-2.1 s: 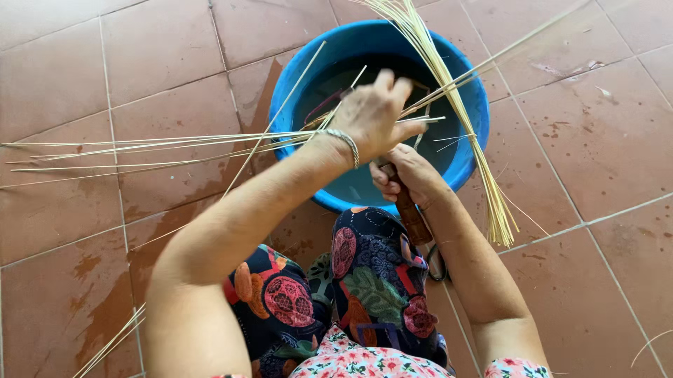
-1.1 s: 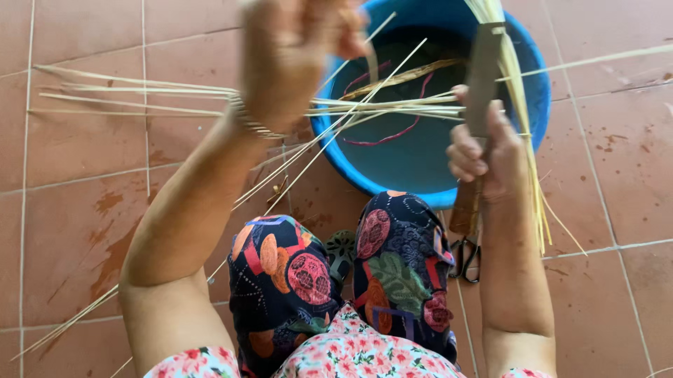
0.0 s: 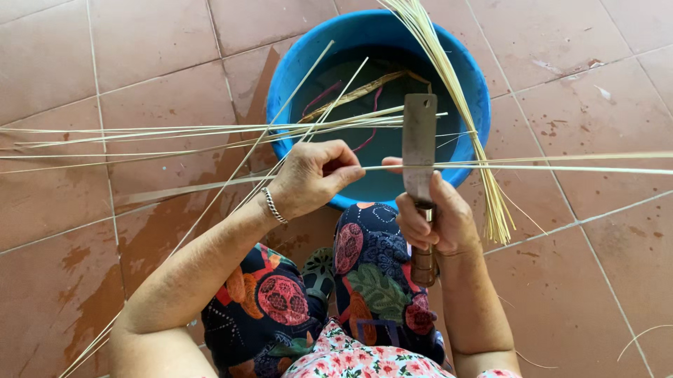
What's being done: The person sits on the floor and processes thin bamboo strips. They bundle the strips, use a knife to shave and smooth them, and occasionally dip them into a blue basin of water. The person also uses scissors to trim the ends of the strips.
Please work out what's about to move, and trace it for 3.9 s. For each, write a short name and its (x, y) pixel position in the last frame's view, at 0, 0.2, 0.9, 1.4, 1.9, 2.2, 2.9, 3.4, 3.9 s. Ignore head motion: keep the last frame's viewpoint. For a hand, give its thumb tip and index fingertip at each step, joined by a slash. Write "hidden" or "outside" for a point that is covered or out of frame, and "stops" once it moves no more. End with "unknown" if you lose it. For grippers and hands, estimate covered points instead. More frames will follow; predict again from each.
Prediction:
cleaver knife with wooden handle: (421, 191) (420, 193) (401, 196) (444, 180) (387, 196) (425, 183) (373, 205) (330, 205) (331, 218)
long thin bamboo strip: (405, 167) (402, 171) (406, 171) (435, 149) (447, 155) (470, 149) (479, 150) (501, 69) hidden
left hand: (360, 174)/(353, 173) (366, 179)/(360, 176) (356, 177)/(344, 179) (328, 166)/(323, 166) (363, 169)/(352, 170) (335, 165)/(335, 166) (402, 154)/(400, 130) (446, 83)/(440, 88) (320, 45)/(323, 47)
right hand: (443, 170)/(388, 160) (427, 177)/(381, 172) (421, 171)/(377, 162) (463, 156)/(422, 149) (407, 169)/(373, 167) (445, 161)/(400, 152) (374, 166)/(356, 175) (332, 175)/(318, 186) (321, 191)/(302, 187)

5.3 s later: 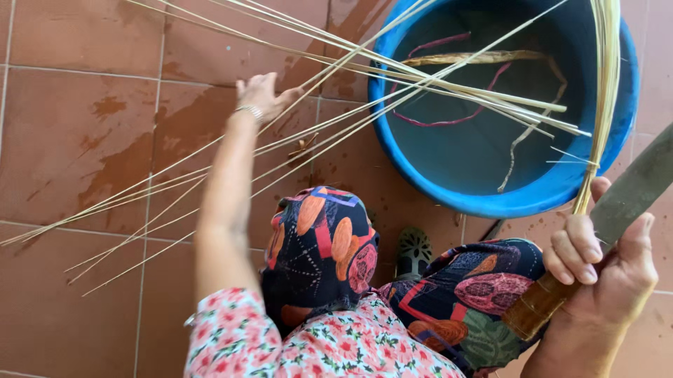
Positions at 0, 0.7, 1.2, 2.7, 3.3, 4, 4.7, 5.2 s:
cleaver knife with wooden handle: (605, 229) (618, 235) (588, 211) (518, 132) (519, 152) (506, 169) (529, 184) (558, 193)
loose bunch of split bamboo strips: (258, 152) (244, 143) outside (126, 88) (118, 131) (253, 188) stops
left hand: (306, 91)/(276, 68) (281, 132)/(285, 124) (285, 2)/outside (188, 99)/(183, 96) (166, 136)/(170, 127) (282, 153)/(276, 140) (345, 74)/(344, 70) (488, 68)/(489, 66)
right hand: (659, 213)/(598, 186) outside/(619, 190) (644, 194)/(579, 170) (535, 103)/(510, 109) (524, 125)/(507, 117) (509, 145)/(495, 136) (534, 159)/(516, 147) (587, 170)/(558, 149)

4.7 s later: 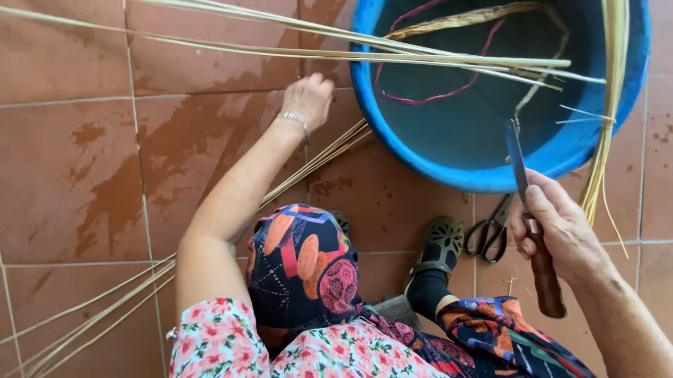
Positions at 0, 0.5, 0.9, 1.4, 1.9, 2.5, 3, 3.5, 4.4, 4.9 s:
cleaver knife with wooden handle: (529, 215) (560, 231) (603, 228) (555, 248) (560, 254) (561, 256) (557, 256) (545, 249) (571, 250) (560, 260)
long thin bamboo strip: hidden (288, 53) (284, 128) (279, 180) (322, 172) (334, 173) (335, 180) (324, 173) (335, 187) (341, 198)
left hand: (329, 97)/(327, 94) (477, 84)/(477, 84) (514, 176)/(514, 169) (515, 196)/(506, 191) (525, 202)/(515, 200) (524, 213)/(518, 211) (526, 216)/(518, 211) (519, 215)/(508, 211) (506, 220)/(485, 220) (507, 226)/(483, 231)
right hand: (532, 190)/(514, 172) (589, 210)/(558, 180) (649, 209)/(591, 162) (604, 237)/(544, 190) (604, 241)/(537, 203) (602, 252)/(537, 208) (598, 262)/(531, 209) (580, 247)/(537, 218) (611, 249)/(528, 210) (594, 256)/(525, 217)

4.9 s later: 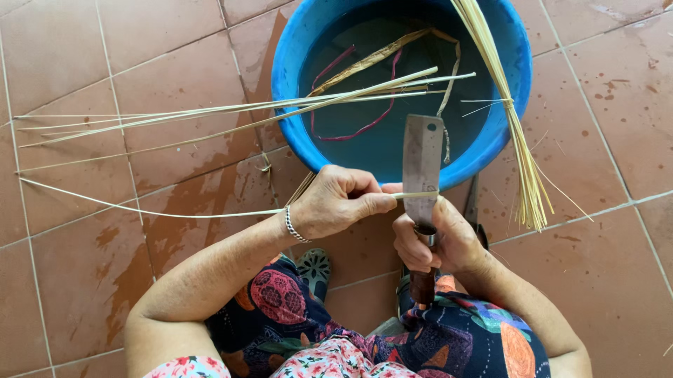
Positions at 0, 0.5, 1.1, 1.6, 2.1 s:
cleaver knife with wooden handle: (422, 212) (453, 194) (444, 204) (435, 202) (416, 203)
long thin bamboo strip: (226, 214) (253, 188) (261, 213) (265, 220) (244, 238)
left hand: (390, 201)/(380, 212) (370, 185)/(365, 189) (376, 198)/(369, 208) (382, 195)/(374, 203) (433, 170)/(433, 163)
right hand: (442, 200)/(385, 187) (489, 180)/(426, 166) (471, 191)/(398, 184) (456, 185)/(403, 180) (428, 170)/(402, 192)

